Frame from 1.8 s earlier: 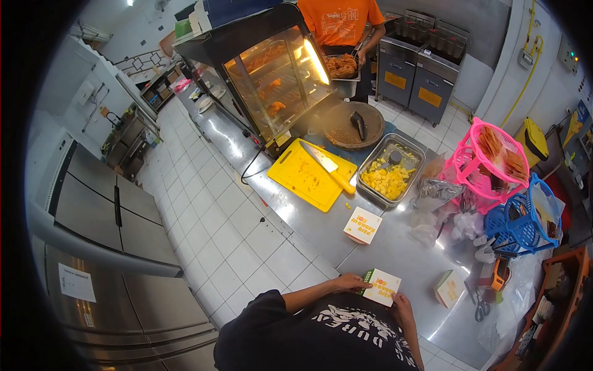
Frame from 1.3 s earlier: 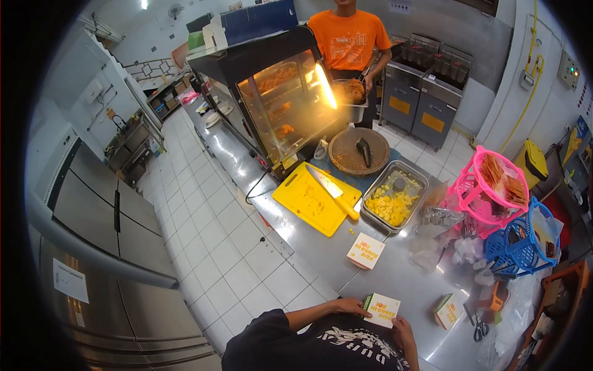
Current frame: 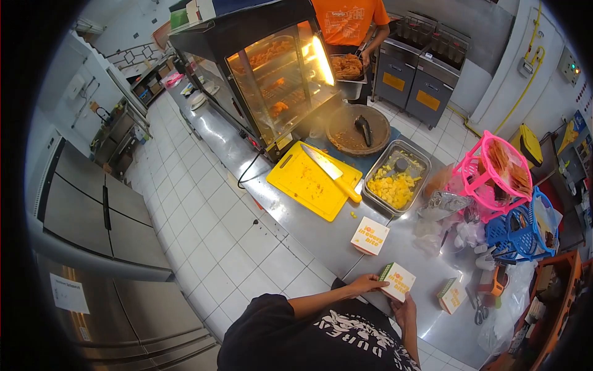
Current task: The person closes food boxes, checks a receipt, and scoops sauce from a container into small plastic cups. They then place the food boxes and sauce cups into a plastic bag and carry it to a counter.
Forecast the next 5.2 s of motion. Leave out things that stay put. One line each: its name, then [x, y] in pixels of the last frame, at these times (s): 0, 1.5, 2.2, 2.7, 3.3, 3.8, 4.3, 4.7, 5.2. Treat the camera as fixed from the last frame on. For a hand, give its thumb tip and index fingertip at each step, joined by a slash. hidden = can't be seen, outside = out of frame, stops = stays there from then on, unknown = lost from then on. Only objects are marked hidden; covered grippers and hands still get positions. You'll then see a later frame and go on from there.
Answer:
left hand: [388, 285]/[382, 285] [388, 278]/[383, 274] [391, 279]/[395, 282] [392, 281]/[394, 283] [391, 283]/[392, 282] [387, 283]/[382, 281] [384, 280]/[382, 263] [382, 282]/[385, 268] [383, 283]/[386, 267]

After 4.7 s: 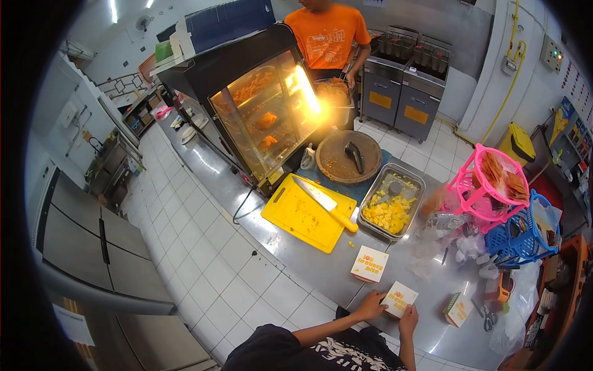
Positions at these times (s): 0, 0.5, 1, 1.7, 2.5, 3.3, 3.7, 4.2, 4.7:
white printed food box: [399, 300] [400, 300] [401, 301] [401, 300] [401, 300] [406, 307] [424, 316] [428, 309] [428, 308]
left hand: [386, 306]/[387, 292] [387, 308]/[388, 292] [392, 275]/[394, 263] [288, 98]/[272, 82] [356, 140]/[348, 138] [393, 319]/[386, 316] [417, 321]/[405, 317] [424, 314]/[414, 313] [483, 339]/[482, 333]
right hand: [409, 306]/[407, 305] [411, 306]/[407, 306] [412, 306]/[408, 306] [413, 304]/[409, 306] [414, 303]/[410, 303] [415, 312]/[417, 308] [433, 324]/[436, 319] [475, 325]/[476, 318] [515, 325]/[509, 327]

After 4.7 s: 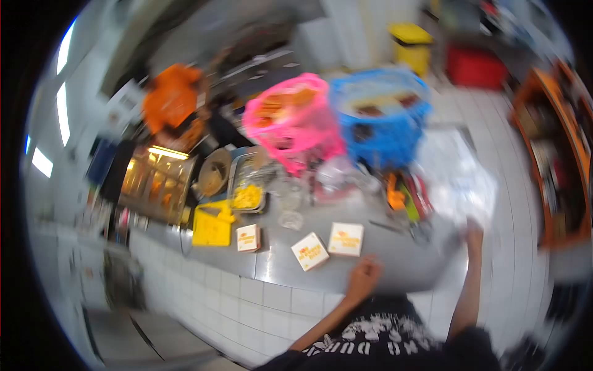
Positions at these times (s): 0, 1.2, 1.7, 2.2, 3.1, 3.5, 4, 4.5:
pack of plastic bags: [463, 190] [462, 197] [462, 198] [468, 199] [466, 203] [467, 210] stops
left hand: [378, 266]/[375, 258] [451, 228]/[452, 235] [457, 196]/[452, 191] [459, 187]/[454, 185] [461, 199]/[458, 197] [470, 208]/[467, 207] [470, 209]/[468, 209] [469, 203]/[470, 204]
right hand: [469, 219]/[464, 224] [461, 192]/[461, 185] [467, 176]/[460, 178] [463, 190]/[461, 184] [469, 208]/[468, 193] [471, 192]/[473, 185] [471, 205]/[472, 203] [474, 207]/[477, 210]

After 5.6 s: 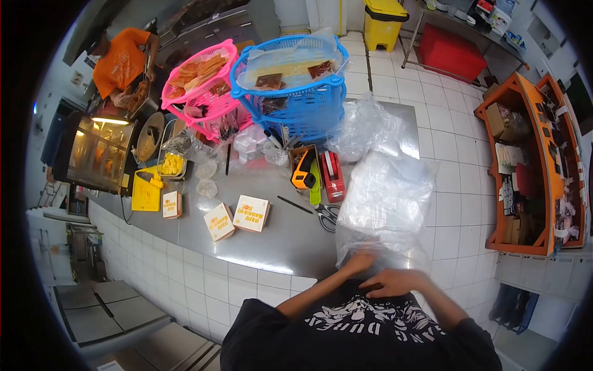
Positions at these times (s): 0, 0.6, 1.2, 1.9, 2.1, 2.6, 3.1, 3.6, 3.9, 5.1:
white printed food box: [251, 213] [251, 213] [251, 213] [251, 213] [251, 213] [251, 213] [250, 212] [259, 236] [260, 249] [293, 253]
clear plastic bag: [365, 128] [376, 171] [385, 180] [329, 171] [284, 163] [274, 255] [254, 265] [237, 266] [235, 266] [225, 237]
pack of plastic bags: [385, 204] [376, 212] stops
left hand: [378, 252]/[379, 242] [370, 165]/[365, 135] [366, 173]/[355, 159] [302, 199]/[273, 182] [211, 232]/[193, 227] [214, 280]/[219, 274] [201, 277]/[187, 263] [184, 282]/[180, 274] [181, 283]/[177, 273] [160, 247]/[154, 245]
right hand: [370, 292]/[363, 285] [380, 168]/[378, 155] [415, 167]/[429, 166] [383, 190]/[382, 188] [351, 193]/[341, 177] [285, 263]/[278, 265] [246, 225]/[255, 194] [245, 246]/[267, 224] [257, 255]/[254, 232] [266, 260]/[275, 251]

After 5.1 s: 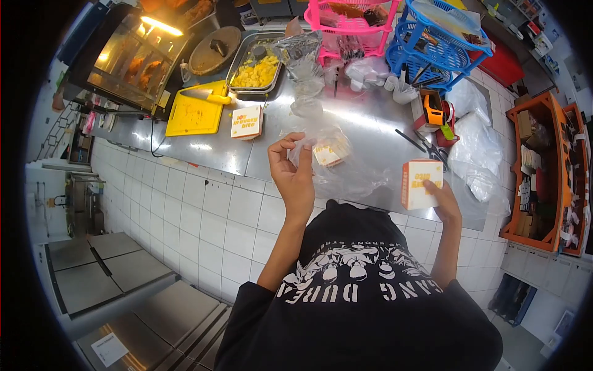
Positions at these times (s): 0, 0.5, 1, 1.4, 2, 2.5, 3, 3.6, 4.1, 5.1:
white printed food box: [423, 185] [405, 166] stops
clear plastic bag: [341, 162] [329, 170] [350, 212] [347, 242] [319, 174] [316, 161] [309, 226] [355, 159] [324, 155] [343, 203]
left hand: [309, 147]/[293, 143] [337, 180]/[320, 181] [298, 191]/[330, 204] [309, 248]/[308, 264] [281, 173]/[280, 147] [293, 184]/[287, 183] [324, 176]/[324, 167] [354, 208]/[368, 198] [255, 194]/[243, 170] [316, 234]/[319, 222]
right hand: [424, 182]/[421, 177] [391, 177]/[401, 157] [382, 181]/[372, 177] [414, 214]/[397, 221] [345, 210]/[346, 196] [352, 168]/[349, 145] [320, 200]/[321, 196] [379, 142]/[372, 131] [343, 124]/[367, 92] [368, 226]/[359, 224]

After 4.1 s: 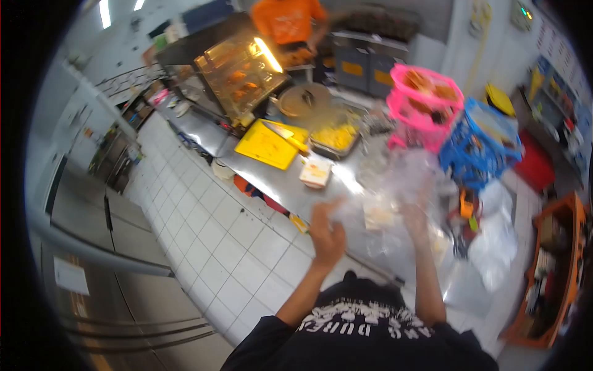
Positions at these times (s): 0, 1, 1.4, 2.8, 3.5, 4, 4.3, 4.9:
white printed food box: [434, 247] [434, 247] [434, 247] [433, 247] [424, 238] [418, 247] [425, 231] [388, 257]
clear plastic bag: [389, 209] [381, 257] [388, 262] [398, 260] [391, 267] [420, 244] [414, 236] [406, 236]
left hand: [335, 218]/[340, 196] [352, 275]/[357, 267] [335, 246]/[349, 227] [390, 268]/[388, 257] [369, 234]/[370, 232] [397, 229]/[400, 232] [402, 226]/[402, 229] [385, 223]/[389, 229]
right hand: [404, 194]/[425, 175] [396, 280]/[388, 277] [445, 254]/[448, 250] [426, 249]/[441, 256] [429, 244]/[431, 230] [424, 250]/[426, 246] [428, 239]/[438, 231] [394, 253]/[388, 253]

